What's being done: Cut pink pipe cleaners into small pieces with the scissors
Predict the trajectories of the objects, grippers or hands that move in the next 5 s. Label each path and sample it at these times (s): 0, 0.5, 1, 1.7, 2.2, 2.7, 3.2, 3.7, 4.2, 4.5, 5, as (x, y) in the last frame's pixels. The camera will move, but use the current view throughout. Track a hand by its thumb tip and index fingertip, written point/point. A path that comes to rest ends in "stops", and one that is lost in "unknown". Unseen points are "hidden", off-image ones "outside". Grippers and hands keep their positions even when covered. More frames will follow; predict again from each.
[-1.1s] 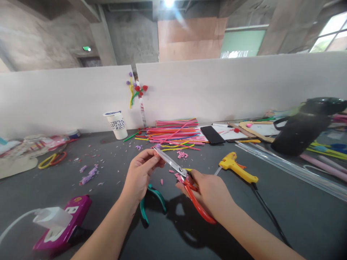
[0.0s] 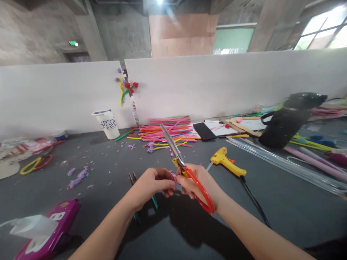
scissors with red and yellow handles: (183, 165) (185, 164) (181, 169) (173, 174) (173, 173) (173, 174) (176, 174) (188, 161) (194, 154) stops
short pink pipe cleaner piece: (175, 179) (173, 176) (156, 155) (149, 155) (148, 154) (148, 154) (148, 152) (167, 164) (165, 171) stops
left hand: (177, 183)/(178, 186) (170, 173)/(171, 183) (156, 159)/(156, 159) (150, 156)/(149, 158) (149, 156)/(148, 158) (150, 157)/(149, 158) (149, 156)/(149, 157) (167, 164)/(169, 172) (159, 167)/(158, 174) (154, 175)/(156, 173) (160, 163)/(161, 164)
right hand: (177, 178)/(179, 180) (178, 172)/(179, 176) (174, 176)/(182, 176) (170, 180)/(177, 178) (171, 180)/(178, 179) (171, 179)/(178, 180) (171, 180)/(178, 180) (177, 169)/(179, 172) (185, 162)/(189, 165) (186, 160)/(189, 164) (187, 158)/(190, 162)

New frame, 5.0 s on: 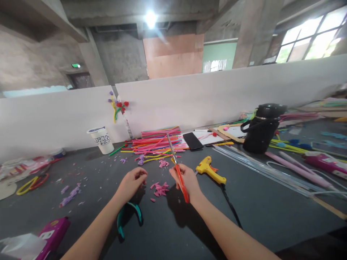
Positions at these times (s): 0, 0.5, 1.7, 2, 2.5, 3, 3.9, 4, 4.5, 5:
scissors with red and yellow handles: (177, 165) (177, 164) (164, 176) (170, 171) (165, 174) (162, 177) (163, 176) (164, 174) (164, 177) (159, 184)
short pink pipe cleaner piece: hidden hidden (155, 191) (153, 188) (155, 188) (139, 171) (156, 189) (152, 188) (156, 187) (130, 167)
left hand: (146, 176)/(148, 177) (163, 159)/(163, 155) (157, 186)/(158, 196) (152, 187)/(150, 192) (155, 189)/(155, 194) (141, 174)/(142, 177) (155, 191)/(155, 195) (154, 192)/(155, 192) (156, 188)/(155, 191) (131, 171)/(131, 171)
right hand: (170, 170)/(173, 174) (170, 169)/(172, 172) (155, 185)/(157, 187) (160, 180)/(162, 182) (154, 182)/(157, 185) (152, 189)/(153, 190) (156, 187)/(158, 187) (157, 184)/(159, 187) (156, 185)/(159, 187) (158, 194)/(164, 188)

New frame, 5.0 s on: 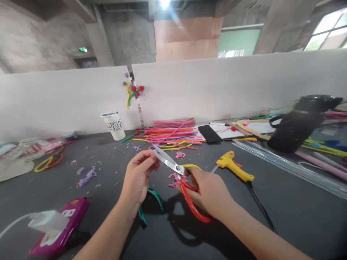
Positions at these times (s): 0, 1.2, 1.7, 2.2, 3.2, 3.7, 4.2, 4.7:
scissors with red and yellow handles: (182, 174) (180, 175) (181, 176) (180, 175) (188, 166) (189, 167) (183, 176) (182, 176)
short pink pipe cleaner piece: (155, 153) (152, 152) (151, 151) (150, 150) (182, 179) (167, 163) (155, 155) (154, 154)
left hand: (156, 157)/(156, 157) (154, 155)/(155, 156) (153, 156)/(154, 155) (152, 154)/(153, 153) (181, 182)/(184, 182) (172, 165)/(172, 166) (158, 156)/(159, 160) (158, 156)/(158, 159)
right hand: (182, 184)/(187, 178) (180, 183)/(190, 180) (180, 183)/(190, 181) (181, 183)/(191, 182) (182, 179)/(184, 180) (182, 177)/(188, 178) (181, 183)/(191, 178) (180, 183)/(191, 180)

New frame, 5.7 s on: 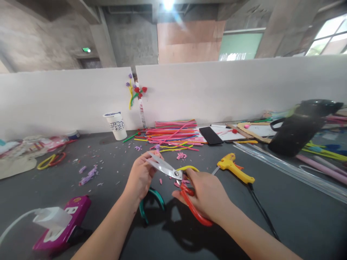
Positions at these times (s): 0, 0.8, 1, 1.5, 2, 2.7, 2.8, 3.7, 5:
scissors with red and yellow handles: (181, 178) (190, 165) (190, 165) (183, 175) (180, 175) (180, 176) (180, 176) (179, 177) (193, 165)
short pink pipe cleaner piece: (153, 155) (183, 178) (184, 180) (162, 155) (156, 155) (156, 154) (156, 154) (155, 153) (185, 180)
left hand: (160, 155)/(161, 158) (182, 176)/(184, 180) (183, 181)/(185, 182) (164, 157)/(164, 161) (159, 157)/(160, 160) (157, 157)/(159, 159) (157, 157)/(160, 160) (157, 156)/(159, 157) (185, 179)/(186, 183)
right hand: (177, 190)/(187, 183) (185, 177)/(186, 178) (183, 175)/(186, 177) (181, 182)/(188, 180) (177, 182)/(187, 181) (176, 182)/(185, 183) (175, 182)/(185, 183) (175, 183)/(186, 183) (185, 173)/(186, 178)

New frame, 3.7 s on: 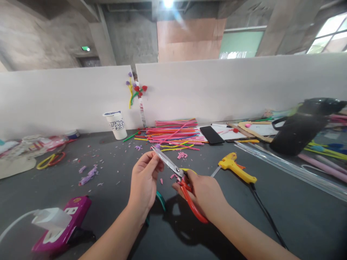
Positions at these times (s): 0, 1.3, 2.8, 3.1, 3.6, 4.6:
scissors with red and yellow handles: (181, 177) (194, 165) (184, 176) (183, 176) (183, 176) (192, 166)
short pink pipe cleaner piece: (156, 152) (187, 181) (159, 155) (158, 155) (157, 155) (173, 177)
left hand: (158, 156)/(160, 157) (187, 179)/(188, 183) (162, 160)/(162, 160) (161, 159)/(161, 158) (161, 158)/(161, 158) (171, 177)/(174, 179)
right hand: (176, 183)/(187, 183) (186, 174)/(188, 178) (183, 183)/(191, 181) (181, 182)/(190, 182) (181, 183)/(190, 182) (187, 172)/(198, 179)

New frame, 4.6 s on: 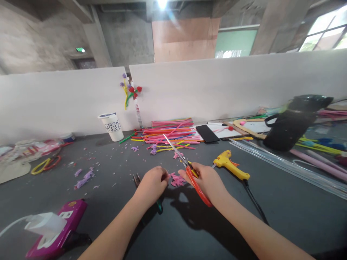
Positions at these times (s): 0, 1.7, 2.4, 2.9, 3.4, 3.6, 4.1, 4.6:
scissors with red and yellow handles: (187, 165) (200, 148) (189, 158) (184, 163) (180, 174) stops
short pink pipe cleaner piece: hidden (172, 153) (173, 167) (174, 167) (154, 154) stops
left hand: (166, 177)/(170, 178) (174, 153)/(172, 153) (176, 168)/(176, 174) (175, 170)/(175, 169) (156, 157)/(157, 158) stops
right hand: (181, 171)/(192, 178) (197, 150)/(193, 163) (184, 172)/(186, 175) (181, 175)/(187, 176) (180, 184)/(188, 177) stops

